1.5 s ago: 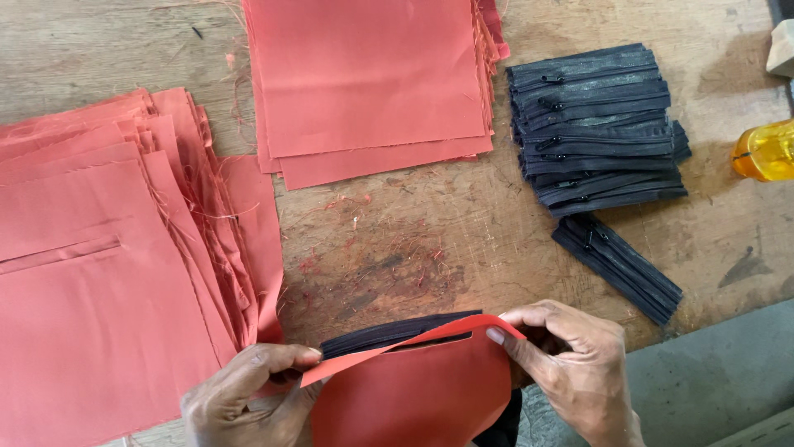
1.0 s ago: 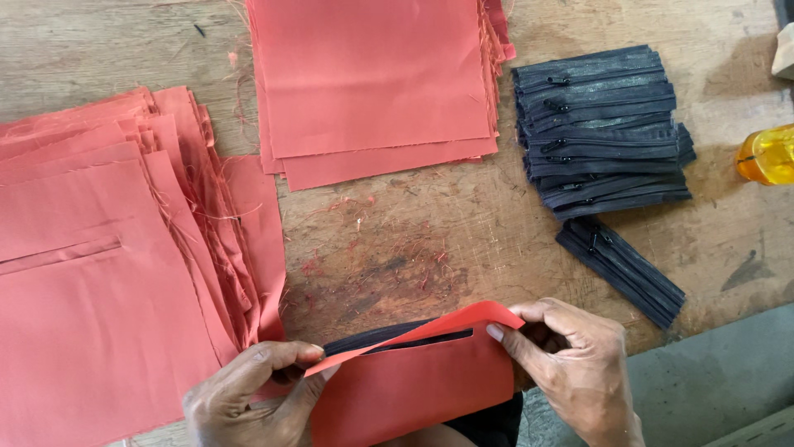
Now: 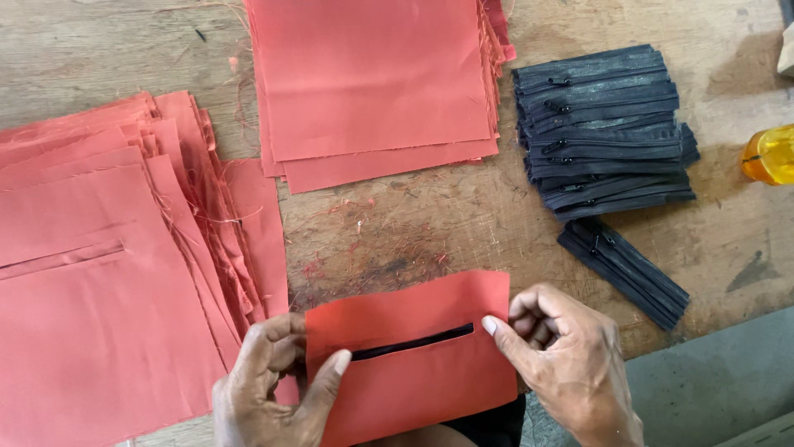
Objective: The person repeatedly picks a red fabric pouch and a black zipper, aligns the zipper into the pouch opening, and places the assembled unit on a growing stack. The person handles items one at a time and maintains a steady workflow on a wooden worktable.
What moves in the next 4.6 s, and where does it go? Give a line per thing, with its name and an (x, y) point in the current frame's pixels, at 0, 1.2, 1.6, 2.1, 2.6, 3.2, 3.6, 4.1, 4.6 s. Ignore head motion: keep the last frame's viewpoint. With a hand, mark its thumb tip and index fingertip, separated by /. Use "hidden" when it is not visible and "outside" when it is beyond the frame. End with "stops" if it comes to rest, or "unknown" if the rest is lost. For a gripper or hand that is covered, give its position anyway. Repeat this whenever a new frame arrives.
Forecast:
left hand: (338, 351)/(308, 318) (346, 345)/(311, 307) (342, 349)/(312, 312) (342, 355)/(304, 303) (343, 357)/(288, 301) (345, 356)/(296, 306) (345, 355)/(309, 314) (335, 375)/(350, 335) (367, 362)/(366, 337)
right hand: (485, 319)/(511, 317) (451, 337)/(442, 319) (432, 340)/(423, 324) stops

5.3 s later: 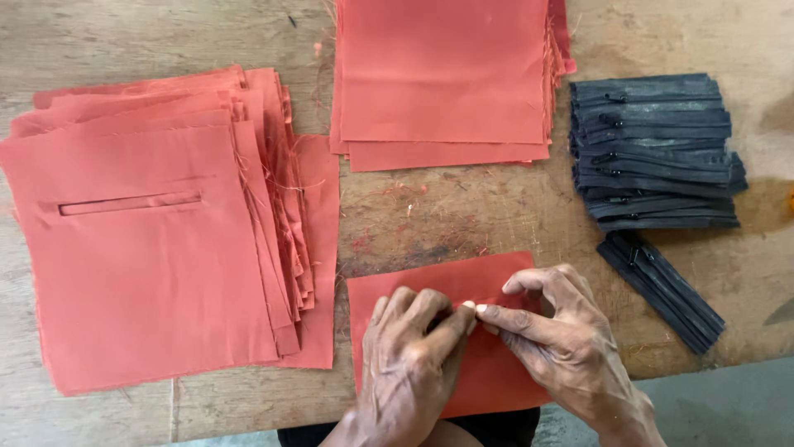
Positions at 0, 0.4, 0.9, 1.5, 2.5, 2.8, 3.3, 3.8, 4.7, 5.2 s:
red fabric pouch panel: (447, 340) (448, 340) (445, 342) (447, 340) (493, 357) (489, 358) (480, 371) (487, 364) (506, 338) (480, 330)
black zipper: (448, 322) (453, 321) (442, 323) (445, 322) (475, 331) (475, 328) hidden hidden (495, 293) (481, 296)
left hand: (464, 332)/(472, 310) (426, 336)/(433, 317) (387, 344)/(389, 321) (451, 338)/(456, 314) (438, 328)/(448, 308) (451, 340)/(457, 277) (439, 341)/(464, 312) (436, 329)/(455, 311) (482, 316)/(468, 289) (417, 326)/(457, 286)
right hand: (496, 330)/(484, 308) (511, 326)/(506, 305) (497, 334)/(487, 308) (486, 331)/(480, 308) (544, 363)/(574, 259) (513, 331)/(512, 305) (507, 323)/(507, 298) (514, 311)/(507, 292) (509, 310)/(511, 217) (517, 293)/(522, 247)

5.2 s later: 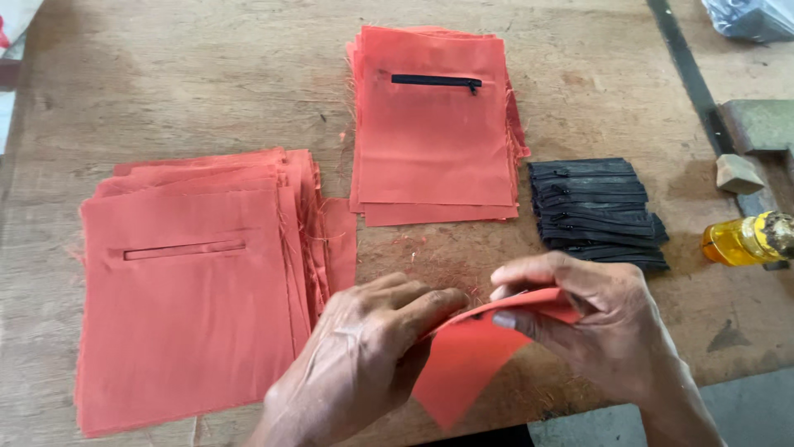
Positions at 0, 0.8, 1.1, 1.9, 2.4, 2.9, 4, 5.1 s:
red fabric pouch panel: (478, 344) (471, 340) (475, 322) (472, 309) (484, 315) (487, 305) (451, 162) (440, 133)
black zipper: (476, 317) (476, 306) (479, 294) (476, 277) (474, 277) hidden (446, 119) (438, 88)
left hand: (428, 341)/(459, 304) (460, 318)/(450, 311) (419, 308)/(388, 316) (414, 277)/(398, 276) (437, 304)/(423, 213) (479, 287)/(479, 286) (409, 170)/(386, 103) (492, 133)/(485, 69)
right hand: (503, 317)/(503, 279) (484, 313)/(478, 295) (522, 297)/(522, 275) (541, 272)/(546, 269) (537, 279)/(548, 269) (531, 290)/(532, 266) (509, 122)/(509, 105) (599, 231)/(589, 204)

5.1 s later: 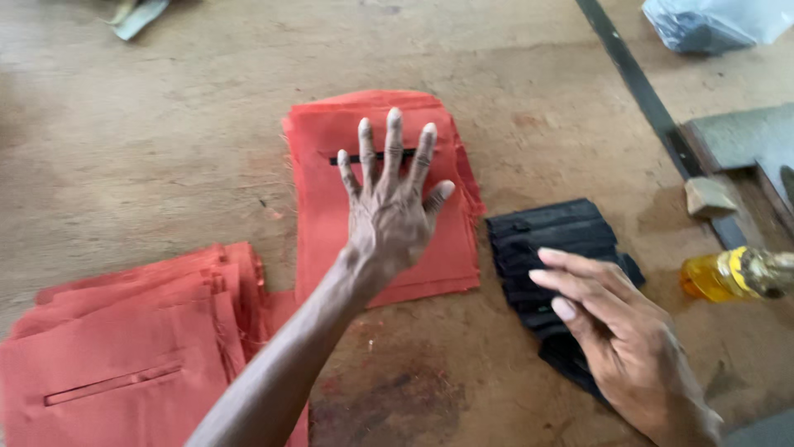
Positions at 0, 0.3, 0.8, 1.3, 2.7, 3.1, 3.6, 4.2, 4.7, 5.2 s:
black zipper: (568, 364) (568, 364) (573, 401) (488, 413) outside outside outside stops
black zipper: hidden (607, 378) (583, 398) (615, 342) (626, 339) stops
red fabric pouch panel: (118, 395) (118, 395) (118, 395) (118, 395) (118, 395) (118, 395) (118, 395) (118, 395) (139, 416) outside
left hand: (443, 192)/(425, 131) (467, 222)/(454, 157) (566, 396)/(557, 387) (479, 413)/(490, 400) outside outside/(438, 441) outside/(430, 444) (291, 440)/(271, 432) (165, 442)/(162, 438) outside
right hand: (560, 302)/(547, 273) (624, 391)/(630, 363) (584, 421)/(591, 407) (629, 366)/(645, 353) outside (471, 442)/(477, 410) (476, 443)/(481, 406) (449, 436)/(440, 415) outside/(245, 436) (308, 442)/(262, 389)

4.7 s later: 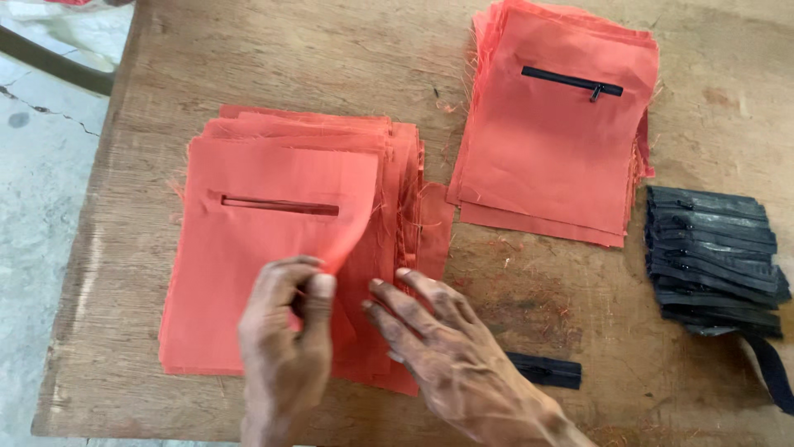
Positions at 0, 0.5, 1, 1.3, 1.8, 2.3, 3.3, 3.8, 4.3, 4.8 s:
red fabric pouch panel: (273, 255) (375, 316) (511, 336) outside outside outside (503, 442) (499, 437) stops
left hand: (315, 280)/(311, 276) (419, 377)/(405, 358) (446, 324)/(433, 311) outside (422, 412)/(423, 399) (410, 404)/(411, 401) (415, 404)/(417, 395) (421, 393)/(422, 384) (420, 393)/(418, 383) (404, 399)/(405, 384)
right hand: (399, 353)/(374, 303) (517, 314)/(466, 256) (596, 359)/(591, 327) outside/(643, 426) (583, 442)/(595, 433) (578, 421)/(589, 411) (580, 417)/(593, 407) (579, 414)/(592, 405) (578, 413)/(590, 404) (578, 420)/(589, 408)

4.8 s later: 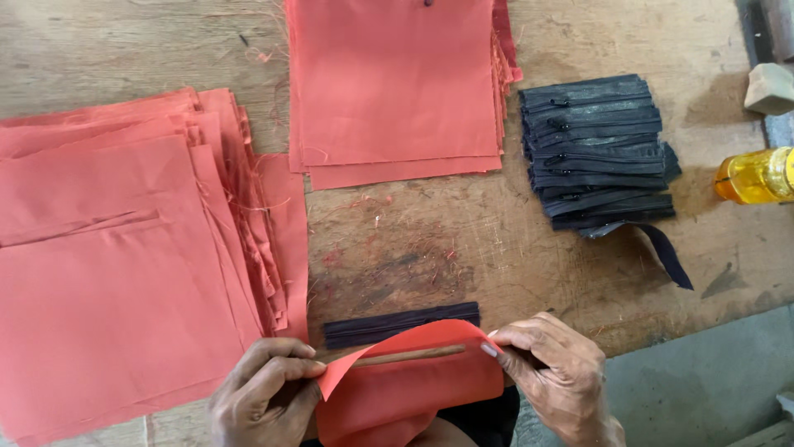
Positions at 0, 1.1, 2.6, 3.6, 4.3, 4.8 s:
red fabric pouch panel: (412, 382) (411, 369) (409, 350) (406, 346) stops
left hand: (320, 375)/(312, 363) (326, 352)/(315, 344) (337, 330)/(309, 302) (340, 331)/(303, 285) (334, 336)/(332, 305) (371, 358)/(395, 321)
right hand: (487, 346)/(494, 333) (490, 320)/(497, 304) (483, 311)/(502, 308) (437, 327)/(432, 311) (435, 328)/(433, 312) (451, 329)/(441, 309)

